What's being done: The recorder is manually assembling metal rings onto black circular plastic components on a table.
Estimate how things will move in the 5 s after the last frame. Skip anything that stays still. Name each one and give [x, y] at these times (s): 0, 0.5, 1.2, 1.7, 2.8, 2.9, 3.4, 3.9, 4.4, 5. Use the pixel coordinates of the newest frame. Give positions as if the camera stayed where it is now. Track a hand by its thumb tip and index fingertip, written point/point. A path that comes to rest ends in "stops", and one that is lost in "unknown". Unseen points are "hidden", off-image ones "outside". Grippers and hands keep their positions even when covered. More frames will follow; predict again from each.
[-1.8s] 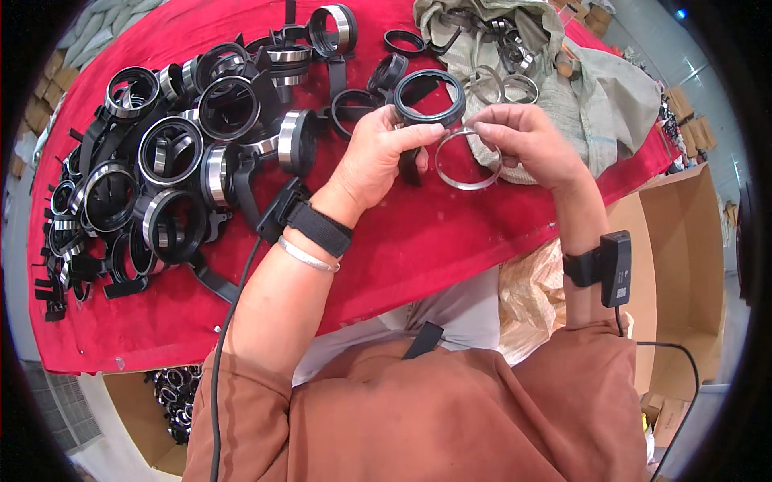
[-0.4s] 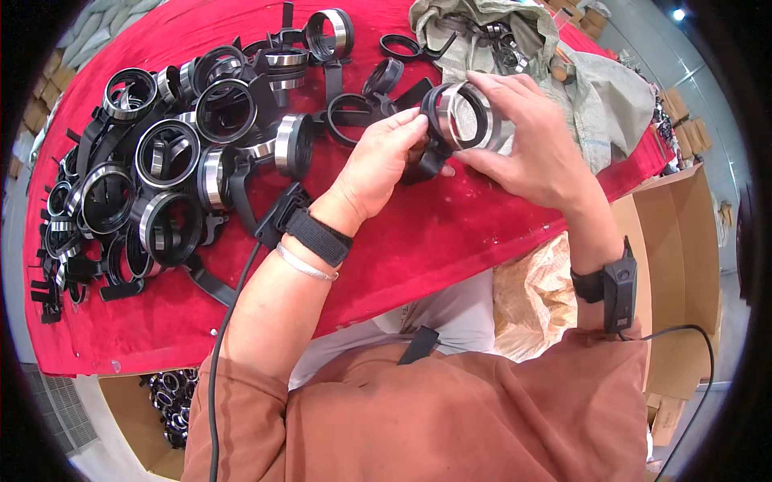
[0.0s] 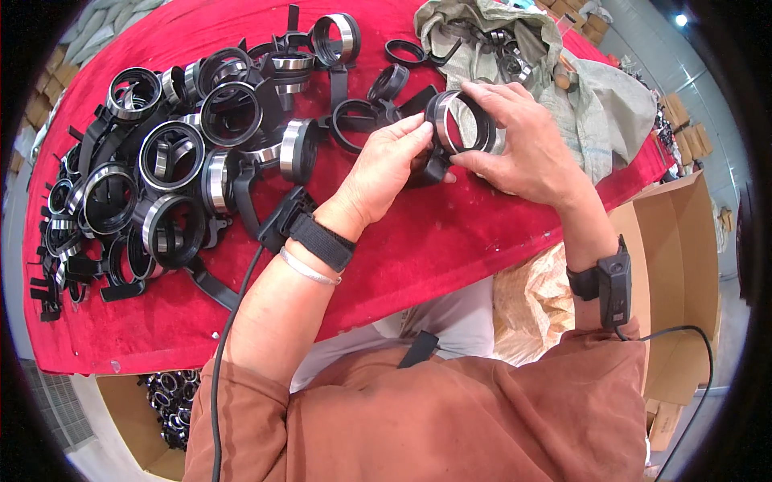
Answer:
black plastic ring holder: [456, 123] [460, 125] [463, 129] [494, 44] [331, 87] stops
silver metal ring: [462, 123] [461, 125] [463, 131] [492, 46] [329, 87] stops
black plastic ring holder: [388, 84] [388, 84] [388, 84] [388, 84] [423, 117] [417, 113] stops
silver metal ring: [484, 96] [484, 96] [484, 96] hidden [482, 88] [482, 95] [479, 143] [455, 183] stops
left hand: [428, 123]/[448, 117] [445, 128]/[455, 130] [438, 119]/[451, 131] [428, 124]/[424, 136] [395, 115]/[419, 124] [391, 111]/[417, 120] [384, 106]/[412, 113] [388, 104]/[414, 108] stops
right hand: [469, 155]/[470, 86] [461, 158]/[468, 90] [489, 111]/[476, 121] [520, 33]/[502, 45] [471, 109]/[492, 93] [478, 112]/[488, 80] [467, 169]/[490, 113] [476, 210]/[458, 147] [486, 180]/[481, 142] [475, 208]/[460, 160]

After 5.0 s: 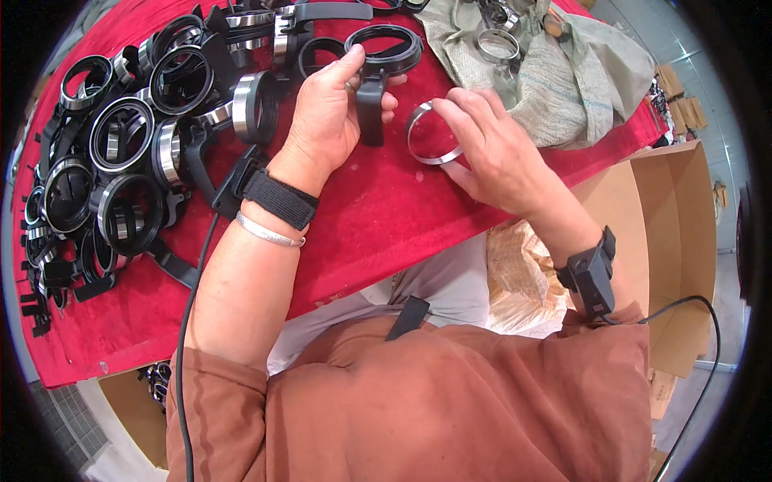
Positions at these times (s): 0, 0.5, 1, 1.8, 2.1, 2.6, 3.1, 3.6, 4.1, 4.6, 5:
black plastic ring holder: [382, 49] [413, 59] [428, 57] [425, 67] outside outside stops
silver metal ring: [435, 133] [478, 65] [434, 57] [425, 69] outside outside stops
black plastic ring holder: [322, 59] [322, 59] [322, 59] [322, 59] [322, 59] [335, 55] [411, 36] [350, 41] [359, 53] [366, 35] [374, 46]
silver metal ring: [497, 46] [497, 46] [497, 46] [497, 46] [497, 46] [497, 46] [502, 40] [437, 88] [467, 106] [458, 111] [465, 123]
silver metal ring: hidden hidden hidden hidden hidden hidden hidden [432, 88] [421, 103] [405, 106] [408, 105]
left hand: [354, 46]/[389, 54] [371, 53]/[401, 52] [385, 56]/[411, 50] [400, 61]/[416, 73] [440, 115]/[421, 100] [429, 141]/[420, 151] [384, 62]/[416, 86] [396, 72]/[396, 76] [389, 81]/[394, 88] [404, 82]/[399, 86] [410, 75]/[417, 85]
right hand: [461, 157]/[440, 103] [474, 111]/[497, 35] [440, 88]/[455, 26] [456, 66]/[445, 74] outside [371, 83]/[374, 64] [483, 32]/[512, 24] [445, 117]/[451, 45] [486, 87]/[484, 76] [486, 102]/[482, 98] [475, 106]/[460, 87]

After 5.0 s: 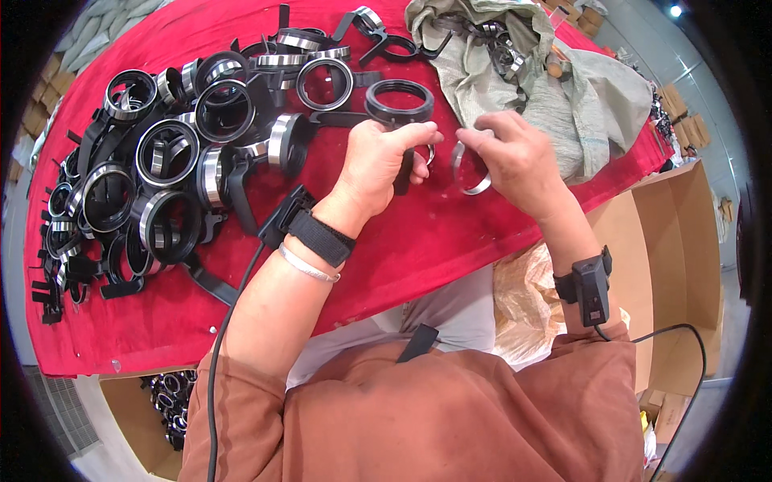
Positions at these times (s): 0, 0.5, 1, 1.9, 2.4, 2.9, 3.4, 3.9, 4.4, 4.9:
black plastic ring holder: [399, 102] [424, 111] [424, 105] [461, 137] [457, 138] [461, 146] [448, 150] [451, 147] [457, 151] [459, 161]
silver metal ring: [473, 166] [466, 160] [462, 160] [467, 137] [462, 138] [466, 146] [494, 157] [468, 146] [463, 151] [459, 161]
silver metal ring: [425, 151] hidden hidden [400, 139] stops
left hand: [427, 125]/[432, 132] [440, 148]/[446, 149] [428, 143]/[440, 135] [425, 115]/[457, 158] [422, 112]/[460, 151] [438, 123]/[464, 145] [428, 117]/[461, 122] [427, 116]/[456, 112] [440, 122]/[460, 118] [442, 125]/[465, 143]
right hand: [482, 151]/[469, 135] [474, 173]/[474, 141] [474, 187]/[470, 117] [469, 168]/[473, 97] [464, 171]/[462, 96] [471, 176]/[467, 105] [491, 188]/[498, 121] [469, 180]/[476, 110] [461, 187]/[470, 116] [461, 185]/[465, 132]

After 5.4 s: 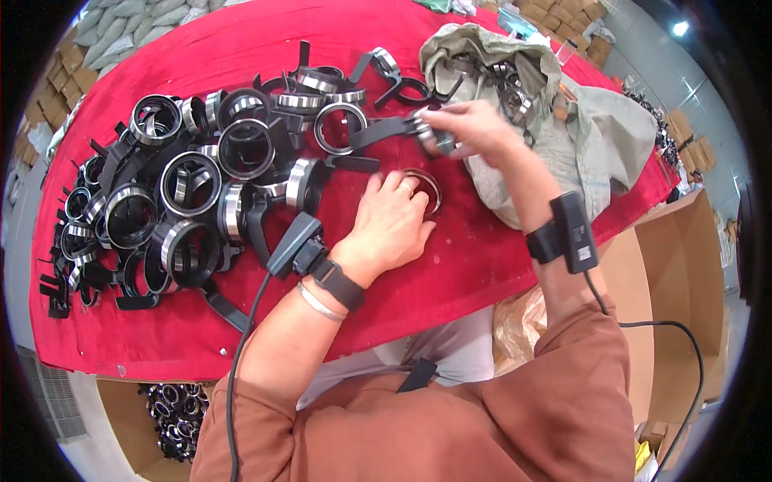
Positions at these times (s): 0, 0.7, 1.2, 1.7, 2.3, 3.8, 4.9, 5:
black plastic ring holder: [434, 133] [380, 153] stops
silver metal ring: [431, 133] [380, 153] stops
black plastic ring holder: [413, 92] [429, 109] [424, 156] [426, 161] [420, 147] [401, 173] [435, 173] [440, 177]
silver metal ring: [417, 193] [423, 195] [424, 192] [460, 188] [512, 231] [461, 224] [508, 221] [507, 217]
left hand: [428, 218]/[424, 200] [400, 153]/[444, 172] [401, 154]/[430, 167] [434, 180]/[414, 203] [425, 162]/[426, 174] [432, 210]/[434, 209] [436, 217]/[443, 191] [443, 225]/[448, 197]
right hand: [428, 113]/[429, 123] [447, 97]/[443, 104] [435, 217]/[458, 143] [463, 210]/[470, 150] [505, 244]/[531, 199] [475, 243]/[472, 184] [494, 258]/[512, 201] [498, 250]/[520, 186]

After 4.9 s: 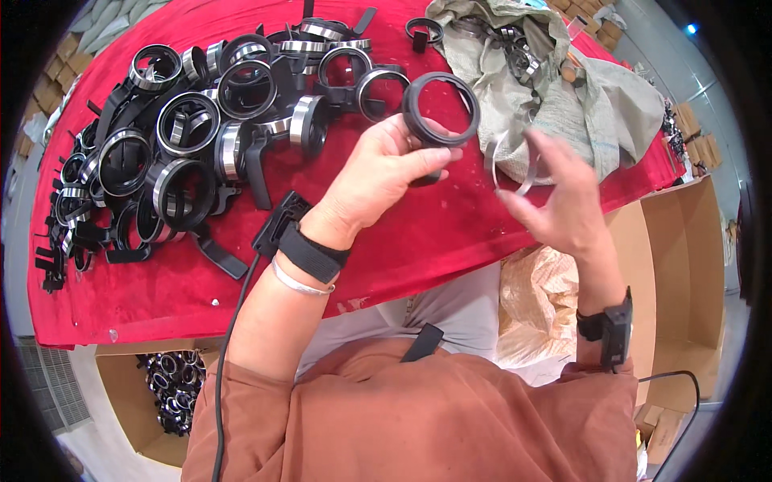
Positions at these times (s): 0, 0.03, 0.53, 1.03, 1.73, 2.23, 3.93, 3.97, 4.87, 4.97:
black plastic ring holder: [440, 110] [446, 114] [457, 130] [459, 130] [459, 161] [454, 160] [435, 155] [435, 156] [419, 159] [414, 154]
silver metal ring: [516, 163] [516, 154] [468, 130] [467, 130] [462, 161] [458, 158] [439, 155] [440, 156] [422, 159] [416, 154]
left hand: [443, 152]/[449, 129] [449, 161]/[454, 135] [458, 184]/[464, 132] [452, 190]/[461, 133] [449, 155]/[452, 152] [448, 137]/[438, 118] [423, 126]/[440, 116] [425, 128]/[439, 117] [410, 162]/[414, 168] [408, 152]/[407, 166]
right hand: [502, 203]/[519, 145] [506, 192]/[528, 128] [477, 172]/[492, 89] [473, 168]/[493, 91] [502, 97]/[472, 140] [492, 95]/[455, 140] [420, 200]/[445, 111] [420, 201]/[446, 112] [453, 96]/[432, 149] [442, 93]/[422, 145]

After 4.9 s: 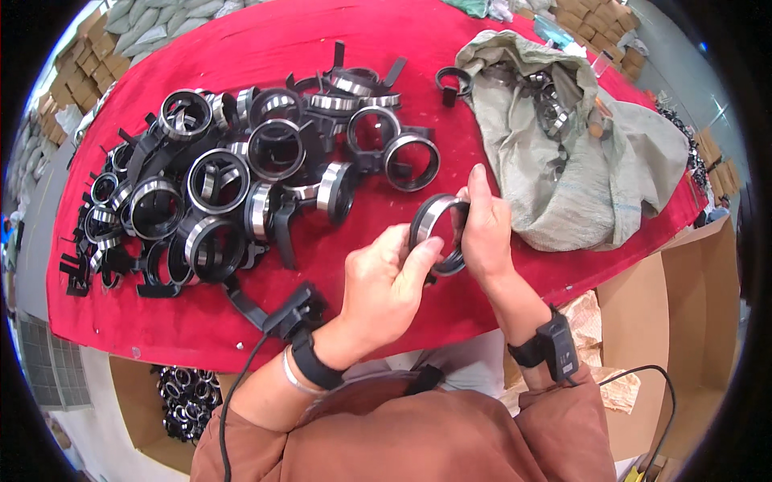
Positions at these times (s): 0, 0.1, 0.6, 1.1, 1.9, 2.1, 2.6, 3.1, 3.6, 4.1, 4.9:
black plastic ring holder: [411, 161] [411, 161] [458, 129] [419, 152] [346, 127] [346, 127] [346, 127] [346, 127] hidden hidden hidden
silver metal ring: [411, 161] [411, 161] [458, 129] [419, 152] [346, 127] [346, 127] [346, 127] [346, 127] hidden hidden hidden
black plastic ring holder: [440, 235] [436, 228] [363, 234] [352, 252] [372, 230] [374, 230] [373, 229] [378, 224] [376, 217] [391, 204] [392, 208]
silver metal ring: [443, 235] [439, 228] [362, 234] [354, 252] [374, 229] [376, 230] [375, 229] [381, 223] hidden hidden hidden
black plastic ring holder: hidden hidden hidden [360, 79] [360, 79] [313, 73] [346, 61] hidden hidden hidden hidden
black plastic ring holder: hidden hidden hidden hidden hidden hidden hidden hidden [204, 106] [287, 65] [310, 59]
left hand: [431, 241]/[434, 245] [429, 231]/[428, 241] [357, 231]/[341, 236] [350, 281]/[332, 244] [371, 267]/[373, 231] [367, 269]/[375, 235] [365, 270]/[378, 231] [361, 266]/[377, 225] [379, 265]/[390, 221] [387, 258]/[398, 218] [381, 263]/[385, 240]
right hand: [478, 169]/[455, 220] [468, 164]/[446, 214] [464, 130]/[466, 134] [448, 142]/[450, 144] [320, 79]/[314, 67] [327, 75]/[327, 70] [357, 62]/[368, 48] [294, 90]/[305, 88] [196, 95]/[218, 63] [298, 79]/[292, 66] [229, 106]/[226, 102]

